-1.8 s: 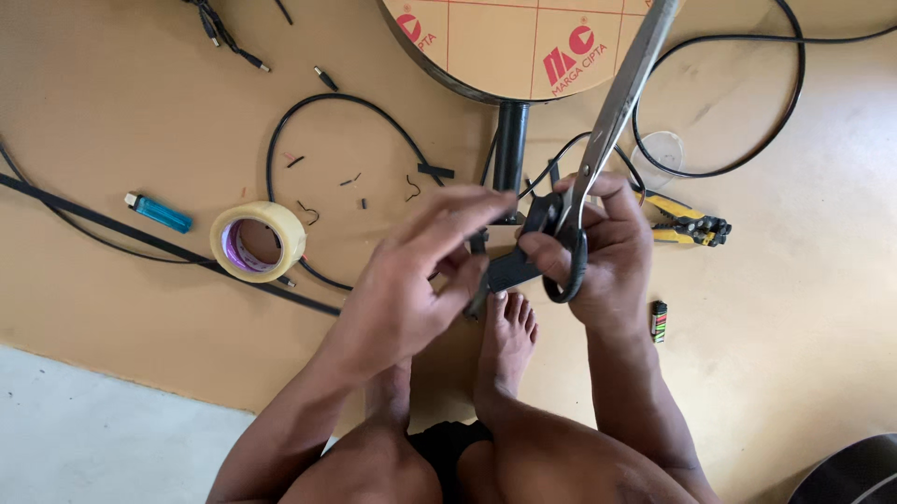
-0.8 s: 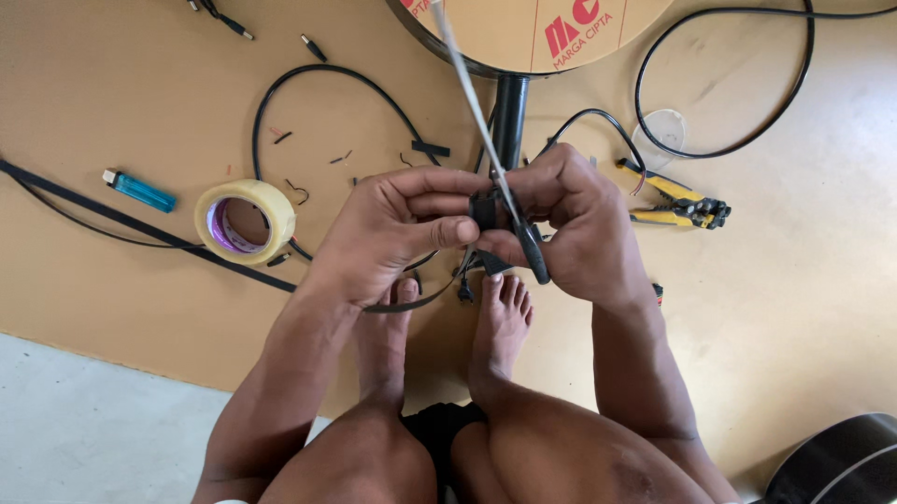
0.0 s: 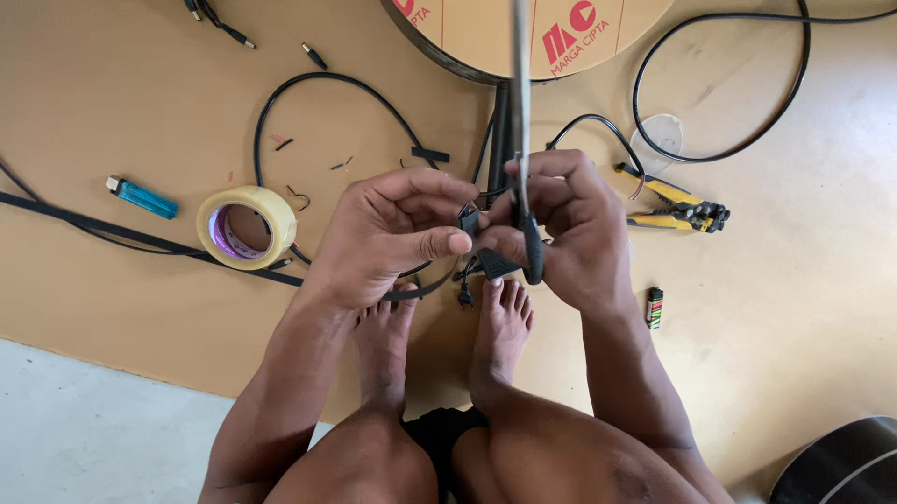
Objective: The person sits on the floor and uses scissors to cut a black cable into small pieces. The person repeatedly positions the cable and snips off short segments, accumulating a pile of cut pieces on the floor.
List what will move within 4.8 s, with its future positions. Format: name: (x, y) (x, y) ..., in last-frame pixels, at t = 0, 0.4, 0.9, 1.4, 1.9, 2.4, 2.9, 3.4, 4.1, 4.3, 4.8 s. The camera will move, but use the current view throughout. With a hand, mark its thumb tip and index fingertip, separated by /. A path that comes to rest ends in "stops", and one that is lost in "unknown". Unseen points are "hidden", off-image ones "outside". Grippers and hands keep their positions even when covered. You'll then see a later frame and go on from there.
large black-handled scissors: (521, 154) (557, 173) (537, 213) (480, 234) (500, 238) (517, 209) (575, 202) (571, 207) (563, 168) (609, 155) (611, 136)
long flat black strip: (196, 253) (227, 274) (227, 271) (229, 289) (225, 290) (229, 280) (228, 286) (237, 294) (251, 319) (258, 311) (267, 305)
bunch of short black strip pieces: (469, 223) (476, 236) (473, 237) (470, 231) (466, 225) (469, 223) (476, 238) (481, 247) (492, 248) (509, 231) (504, 214)
left hand: (469, 246)/(470, 194) (473, 250)/(475, 210) (470, 246)/(470, 213) (463, 232)/(463, 210) (464, 226)/(460, 205) (474, 215)/(470, 197) (481, 239)/(474, 220) (485, 255)/(477, 237) (488, 263)/(481, 242) (481, 254)/(489, 235) (486, 222)/(488, 214)
right hand: (482, 239)/(514, 176) (488, 244)/(529, 180) (482, 243)/(523, 186) (465, 279)/(497, 191) (459, 278)/(500, 181) (455, 273)/(501, 173) (490, 252)/(545, 171) (488, 253)/(531, 189) (497, 252)/(530, 181) (524, 228)/(570, 159) (515, 213)/(569, 152)

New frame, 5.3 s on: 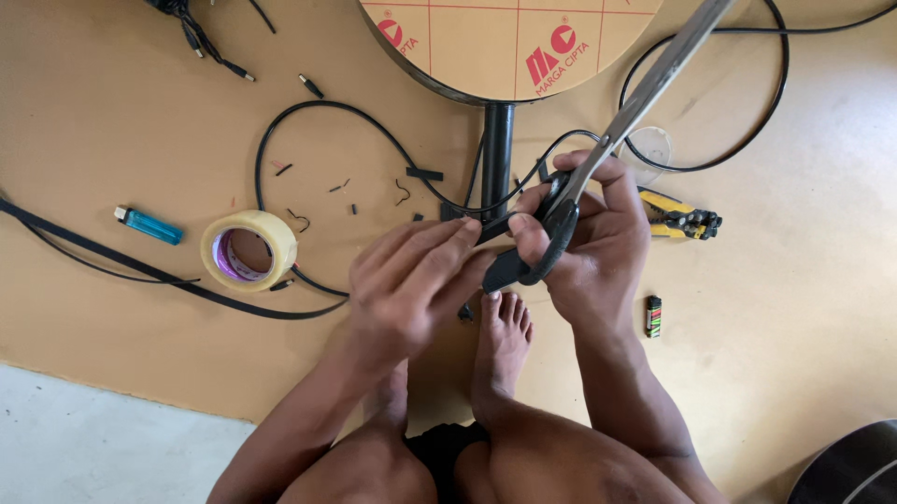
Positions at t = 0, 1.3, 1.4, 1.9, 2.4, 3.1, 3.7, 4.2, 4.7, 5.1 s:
large black-handled scissors: (597, 154) (539, 176) (539, 205) (556, 295) (534, 295) (525, 295) (617, 190) (551, 175) (533, 179) (498, 205)
long flat black strip: (266, 312) (268, 299) (266, 297) (268, 290) (273, 295) (279, 294) (270, 297) (277, 300) (286, 291) (290, 290)
bunch of short black strip pieces: (495, 228) (461, 230) (456, 229) (462, 235) (477, 244) (480, 246) (458, 222) (498, 223) (475, 244) (465, 268)
left hand: (489, 245)/(486, 230) (437, 273)/(474, 231) (438, 274)/(464, 228) (433, 307)/(468, 236) (449, 311)/(486, 243) (452, 316)/(490, 246) (442, 296)/(466, 223) (457, 294)/(491, 238) (461, 261)/(446, 231) (461, 286)/(469, 249)
right hand: (511, 217)/(565, 160) (537, 276)/(547, 196) (570, 305)/(561, 241) (619, 352)/(571, 292) (586, 346)/(545, 290) (569, 343)/(535, 290) (584, 279)/(600, 221) (496, 253)/(526, 197) (476, 269)/(507, 216) (474, 298)/(488, 238)

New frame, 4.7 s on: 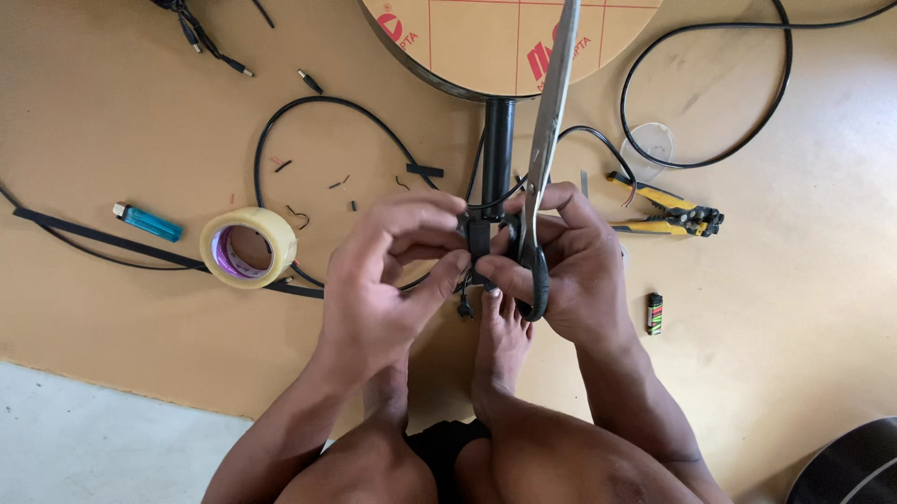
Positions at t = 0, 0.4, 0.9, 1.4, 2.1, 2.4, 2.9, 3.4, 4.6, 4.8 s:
large black-handled scissors: (538, 175) (502, 202) (502, 201) (518, 286) (510, 264) (508, 268) (572, 210) (539, 234) (544, 153) (545, 149)
long flat black strip: (289, 288) (293, 287) (291, 289) (286, 292) (283, 299) (281, 300) (270, 309) (273, 320) (298, 300) (301, 300)
bunch of short black strip pieces: (479, 241) (469, 265) (471, 278) (460, 268) (462, 265) (462, 266) (472, 289) (479, 313) (489, 261) (487, 256)
left hand: (466, 258)/(451, 228) (465, 284)/(473, 246) (469, 303)/(467, 257) (463, 263)/(433, 236) (459, 261)/(428, 242) (463, 262)/(430, 240) (468, 309)/(437, 270) (473, 334)/(440, 290) (472, 315)/(507, 257) (470, 316)/(505, 256)
right hand: (480, 266)/(512, 213) (478, 295)/(492, 234) (475, 300)/(490, 236) (462, 309)/(509, 247) (463, 315)/(502, 232) (458, 310)/(503, 236) (501, 301)/(527, 227) (486, 325)/(505, 257) (499, 234)/(524, 173) (504, 236)/(527, 170)

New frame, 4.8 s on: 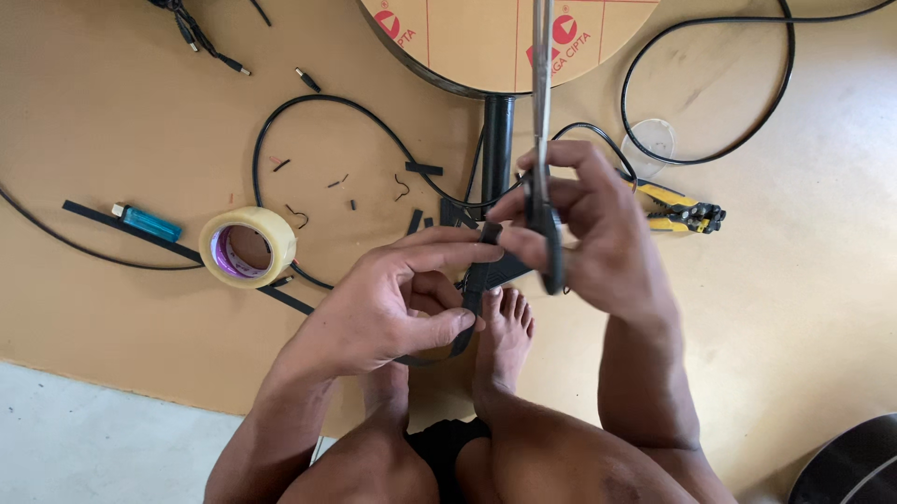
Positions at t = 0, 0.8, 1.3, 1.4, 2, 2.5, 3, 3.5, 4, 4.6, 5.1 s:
large black-handled scissors: (541, 151) (546, 307) (541, 304) (540, 305) (533, 303) (592, 291) (548, 165) (570, 157) (489, 207) (486, 216) (552, 196)
long flat black strip: (297, 305) (298, 306) (300, 308) (299, 310) (298, 311) (276, 294) (298, 309) (292, 301) (285, 290) (288, 308) (289, 309)
bunch of short black strip pieces: (484, 259) (484, 256) (488, 258) (488, 257) (485, 256) (452, 228) (481, 235) (506, 222) (458, 264) (472, 287) (474, 288)
left hand: (467, 319)/(502, 259) (459, 325)/(503, 259) (464, 323)/(508, 261) (464, 322)/(508, 259) (462, 322)/(504, 262) (436, 304)/(469, 236) (461, 314)/(494, 246) (443, 267)/(440, 186) (454, 277)/(460, 200) (467, 310)/(465, 254) (467, 314)/(448, 261)
right hand: (501, 239)/(523, 172) (586, 369)/(543, 311) (579, 362)/(542, 308) (580, 364)/(541, 305) (575, 360)/(541, 308) (622, 353)/(587, 292) (491, 264)/(522, 199) (506, 240)/(534, 194) (468, 290)/(482, 234) (479, 303)/(479, 244) (495, 291)/(525, 225)

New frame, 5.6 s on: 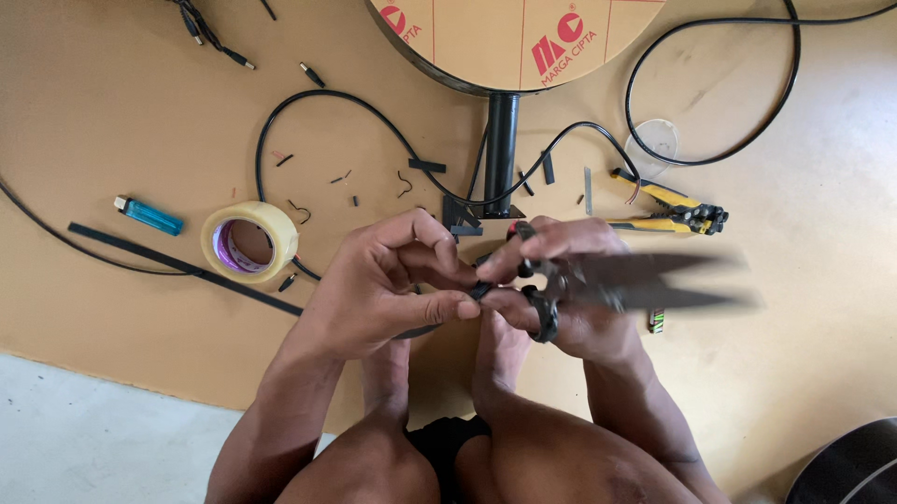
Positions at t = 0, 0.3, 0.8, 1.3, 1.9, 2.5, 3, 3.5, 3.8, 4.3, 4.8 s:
large black-handled scissors: (589, 281) (594, 284) (594, 296) (580, 281) (539, 211) (535, 162) (534, 144) (531, 148) (534, 144) (540, 141) (583, 300)
long flat black strip: (289, 308) (284, 319) (278, 329) (279, 329) (289, 323) (313, 306) (320, 300) (319, 303) (321, 305) (320, 303) (393, 355)
bunch of short black strip pieces: (479, 291) (475, 294) (473, 290) (471, 296) (479, 280) (493, 249) (497, 244) (495, 243) (495, 239) (490, 231) (470, 223)
left hand: (472, 312)/(442, 277) (469, 312)/(441, 277) (471, 305)/(439, 277) (470, 307)/(438, 278) (476, 290)/(471, 266) (478, 260)/(489, 248) (476, 288)/(508, 253) (477, 301)/(510, 258) (483, 301)/(508, 251) (471, 294)/(500, 254) (444, 293)/(479, 248)
right hand: (491, 304)/(533, 253) (487, 297)/(528, 254) (489, 295)/(532, 252) (488, 297)/(518, 250) (490, 286)/(512, 227) (503, 225)/(520, 168) (511, 214)/(523, 162) (505, 217)/(518, 161) (503, 214)/(523, 157) (502, 214)/(524, 149) (630, 373)/(579, 304)

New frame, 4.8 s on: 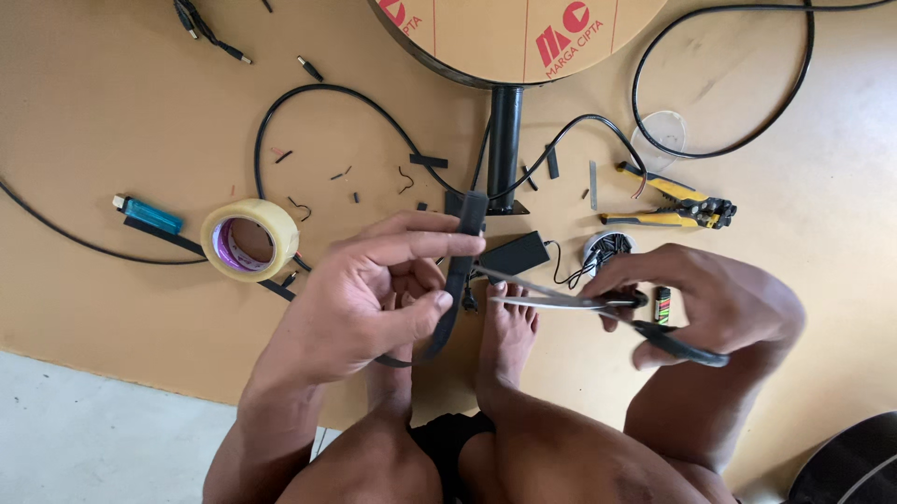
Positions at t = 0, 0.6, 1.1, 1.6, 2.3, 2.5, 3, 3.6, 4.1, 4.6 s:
large black-handled scissors: (586, 302) (542, 300) (536, 297) (640, 274) (604, 161) (617, 161) (536, 175) (557, 232) (583, 246) (592, 278)
long flat black strip: (392, 363) (402, 374) (401, 374) (391, 379) (314, 320) (308, 303) (323, 304) (306, 321) (319, 299) (296, 328)
bunch of short black strip pieces: (469, 227) (491, 244) (489, 243) (473, 227) (517, 245) (528, 244) (479, 278) stops
left hand: (444, 299)/(479, 252) (459, 314)/(499, 267) (458, 309)/(499, 266) (447, 310)/(483, 256) (466, 310)/(512, 277) (444, 274)/(462, 240) (470, 276)/(469, 237) (470, 280)/(464, 270) (469, 290)/(480, 268) (471, 298)/(465, 294)
right hand: (634, 377)/(582, 306) (579, 360)/(539, 306) (569, 357)/(544, 305) (639, 337)/(615, 282) (521, 245)/(554, 195) (537, 240)/(570, 183) (486, 273)/(512, 220) (488, 281)/(525, 232) (494, 286)/(535, 231) (494, 283)/(544, 233)

